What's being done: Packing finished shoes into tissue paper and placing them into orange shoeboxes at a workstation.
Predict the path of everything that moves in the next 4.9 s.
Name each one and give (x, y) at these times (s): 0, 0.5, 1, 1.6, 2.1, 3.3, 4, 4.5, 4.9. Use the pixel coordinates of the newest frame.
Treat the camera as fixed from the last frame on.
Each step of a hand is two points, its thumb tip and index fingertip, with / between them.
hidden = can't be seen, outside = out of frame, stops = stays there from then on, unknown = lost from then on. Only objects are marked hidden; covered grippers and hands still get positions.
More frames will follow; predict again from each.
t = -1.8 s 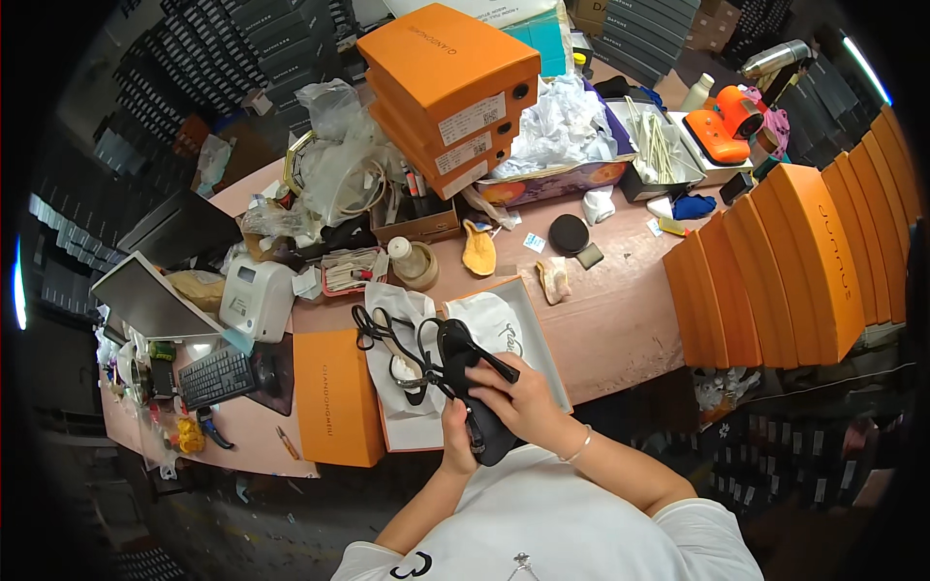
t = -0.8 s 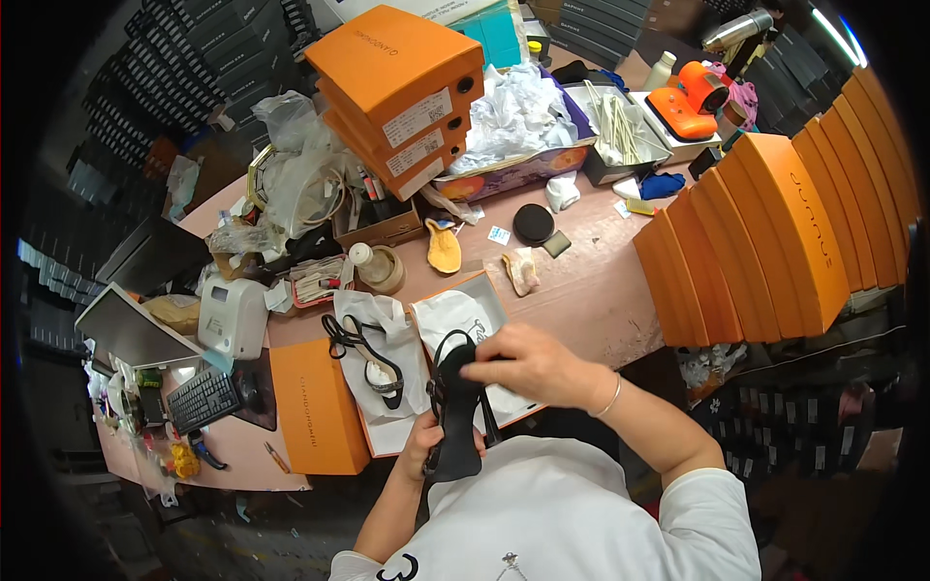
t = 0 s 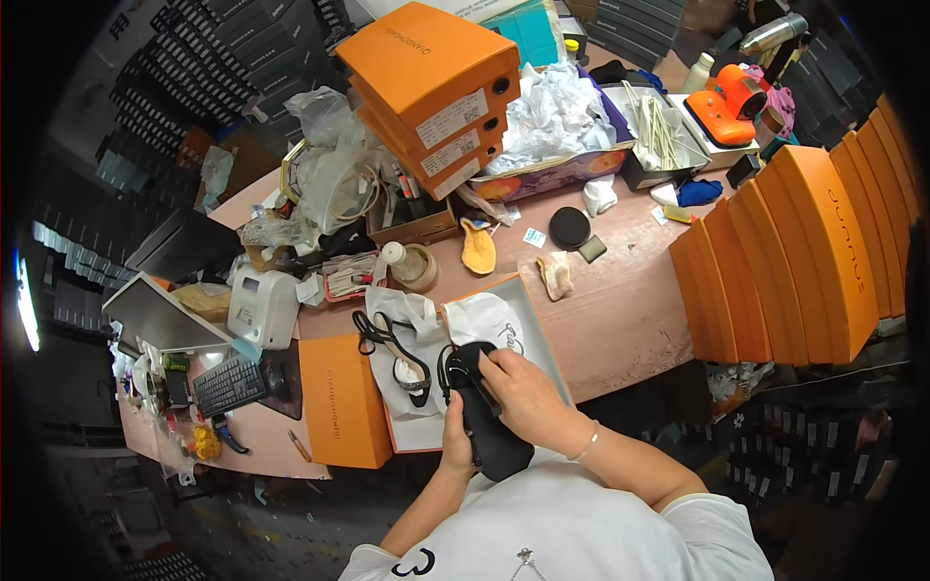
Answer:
black strappy high-heeled sandal: (482, 415) (440, 368) (457, 318) (487, 312) (464, 371) (597, 348) (559, 367) (619, 378) (538, 389)
white dust bag with script logo: (487, 322) (487, 322) (487, 322) (487, 322) (487, 322) (503, 348) (480, 409) (438, 319) (543, 330)
black oval sponge: (474, 362) (489, 415) (595, 288) (603, 298) stops
left hand: (449, 388)/(488, 383) (396, 331)/(434, 339) (402, 296)/(469, 296) (451, 362)/(453, 323) (445, 383)/(482, 380) (454, 358)/(456, 347) (460, 403)/(458, 374) (484, 330)/(496, 307) (504, 354)/(514, 329)
right hand: (490, 387)/(476, 359) (508, 438)/(486, 421) (590, 310)/(599, 271) (504, 392)/(508, 340) (461, 459)/(450, 408) (616, 387)/(596, 350) (582, 375)/(558, 367) (648, 389)/(613, 398) (564, 414)/(545, 383)

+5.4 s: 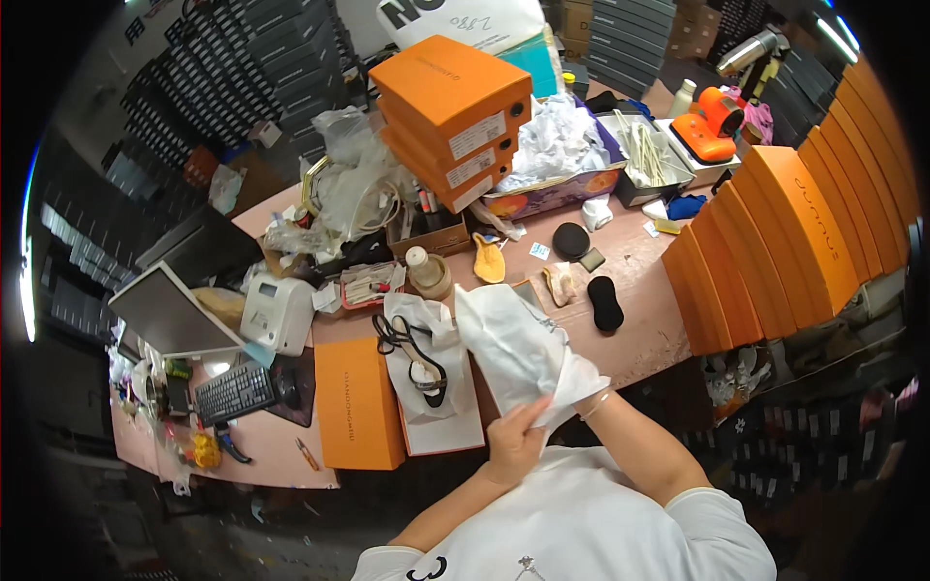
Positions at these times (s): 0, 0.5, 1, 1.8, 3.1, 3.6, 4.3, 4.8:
black strappy high-heeled sandal: (416, 359) (416, 359) (416, 359) (408, 359) (514, 388) (469, 438) (492, 394) (506, 404)
white dust bag with script logo: (520, 349) (504, 371) (486, 324) (507, 378) (521, 377) stops
white dust bag with script logo: (433, 338) (433, 338) (433, 338) (433, 338) (442, 352) (428, 410) (457, 338) (445, 337)
left hand: (547, 426)/(557, 402) (467, 397)/(478, 373) (501, 362)/(480, 346) (440, 367)/(428, 365) (454, 400)/(448, 395) (448, 425)/(437, 401) (445, 390)/(448, 375) (476, 402)/(479, 387)
right hand: (519, 343)/(514, 327) (501, 373)/(499, 346) (582, 376)/(555, 370) (526, 414)/(510, 365) (549, 376)/(510, 366) (485, 438)/(470, 406) (498, 376)/(486, 350) (482, 357)/(473, 357)

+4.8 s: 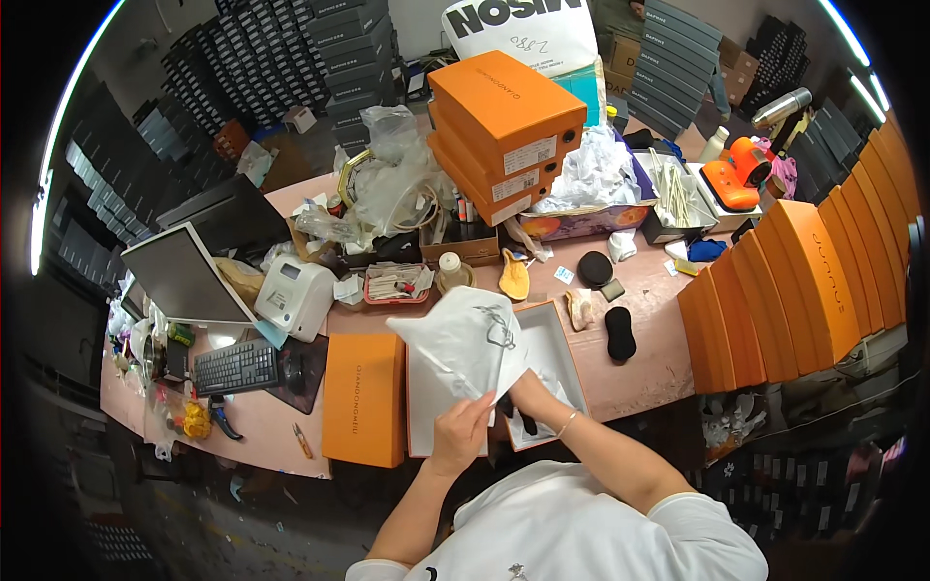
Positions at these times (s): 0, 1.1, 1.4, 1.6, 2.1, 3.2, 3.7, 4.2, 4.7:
white dust bag with script logo: (549, 392) (549, 392) (549, 392) (549, 392) (549, 392) (511, 419) (440, 418) stops
white dust bag with script logo: (468, 344) (449, 403) (535, 359) (524, 357) (521, 356) (509, 366) (441, 371) stops
left hand: (491, 410)/(497, 396) (420, 422)/(413, 380) (503, 347)/(471, 320) (544, 379)/(519, 360) (527, 401)/(523, 379) (481, 439)/(454, 406) (431, 413)/(418, 395) (489, 398)/(473, 369) (504, 397)/(491, 372)
right hand: (500, 369)/(491, 367) (551, 426)/(534, 393) (568, 401)/(581, 361) (554, 398)/(559, 364) (537, 367)/(532, 342) (515, 414)/(523, 384) (562, 353)/(563, 339) (701, 255)/(712, 254) (709, 251)/(717, 251)

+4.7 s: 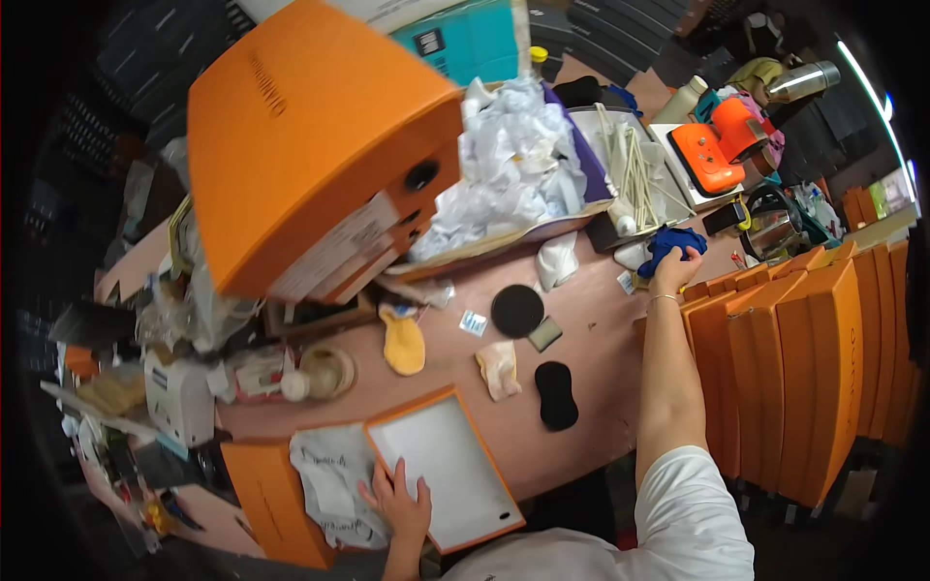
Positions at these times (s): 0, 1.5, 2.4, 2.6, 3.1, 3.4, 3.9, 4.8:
blue cloth: (671, 245) (441, 411) (444, 447) (469, 479) (599, 455) (565, 478) (444, 453) (478, 464)
small white sachet: hidden hidden hidden hidden (456, 518) hidden hidden (425, 450)
left hand: (422, 481)/(399, 458) (416, 491)/(388, 460) (423, 485)/(401, 454) (418, 485)/(396, 455) (446, 517)/(436, 498) (460, 495)/(464, 490) (423, 459)/(422, 452) (426, 454)/(423, 449)
right hand: (680, 247)/(690, 246) (429, 412)/(422, 400) (428, 435)/(422, 427) (449, 483)/(437, 478) (608, 440)/(596, 420) (576, 462)/(568, 444) (447, 453)/(436, 440) (459, 483)/(450, 479)

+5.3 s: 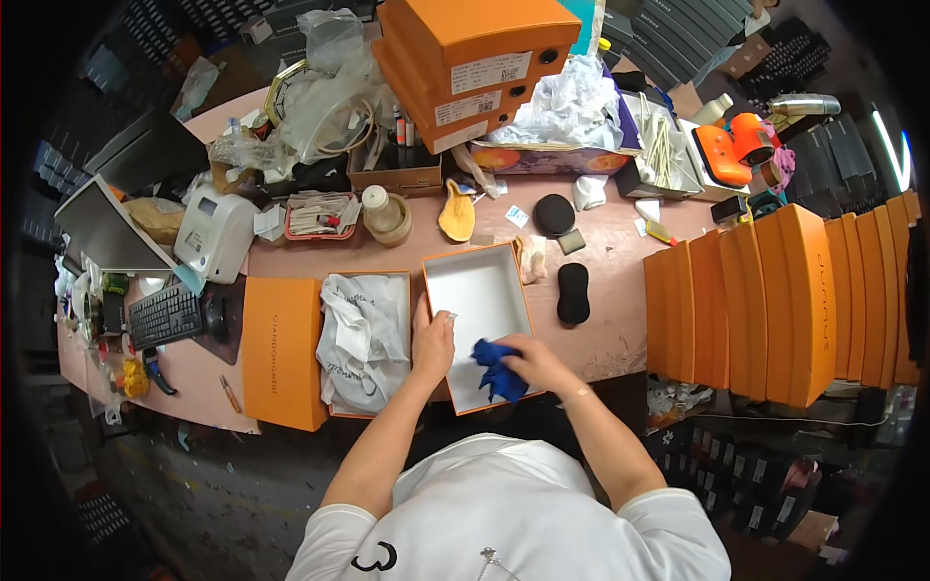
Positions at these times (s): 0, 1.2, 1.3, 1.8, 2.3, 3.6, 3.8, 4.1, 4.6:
blue cloth: (498, 369) (612, 317) stops
small white sachet: (449, 315) (529, 304) (543, 278) (559, 255) stops
left hand: (446, 318)/(444, 308) (416, 364)/(412, 348) (378, 360)/(372, 343) (436, 383)/(428, 364) (448, 392)/(419, 348) (379, 368)/(373, 358) (291, 325)/(284, 316) (280, 286)/(259, 280) (283, 298)/(262, 288)
right hand: (510, 358)/(496, 342) (539, 296)/(529, 288) (553, 276)/(544, 267) (520, 371)/(536, 344) (522, 378)/(520, 367) (531, 364)/(527, 352) (529, 368)/(527, 362) (521, 364)/(524, 356) (535, 208)/(538, 210)

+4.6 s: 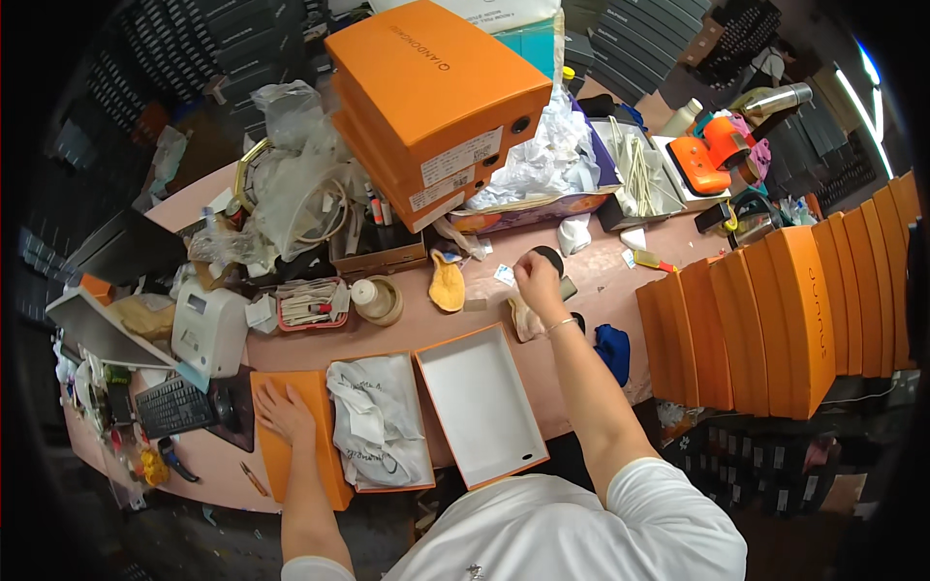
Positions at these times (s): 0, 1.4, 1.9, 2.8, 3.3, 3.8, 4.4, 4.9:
white dust bag with script logo: (384, 460) (384, 460) (384, 460) (384, 460) (384, 460) (384, 460) (403, 468) (493, 451)
white dust bag with script logo: (375, 407) (375, 407) (375, 407) (375, 407) (375, 407) (375, 407) (373, 413) (488, 385)
yellow polishing mitt: (446, 283) (472, 365) (472, 342) (481, 363) (502, 451) (498, 332) (466, 264) (466, 264)
left hand: (288, 388)/(265, 381) (455, 422)/(428, 394) (449, 429)/(429, 397) (452, 427)/(435, 395) (455, 424)/(442, 391) (444, 436)/(422, 412) (384, 450)/(359, 435) (433, 434)/(417, 417)
right hand: (518, 265)/(521, 265) (481, 381)/(479, 364) (474, 358)/(471, 348) (470, 385)/(469, 381) (497, 460)/(495, 454) (489, 351)/(493, 330) (394, 438)/(387, 399) (503, 418)/(501, 385)

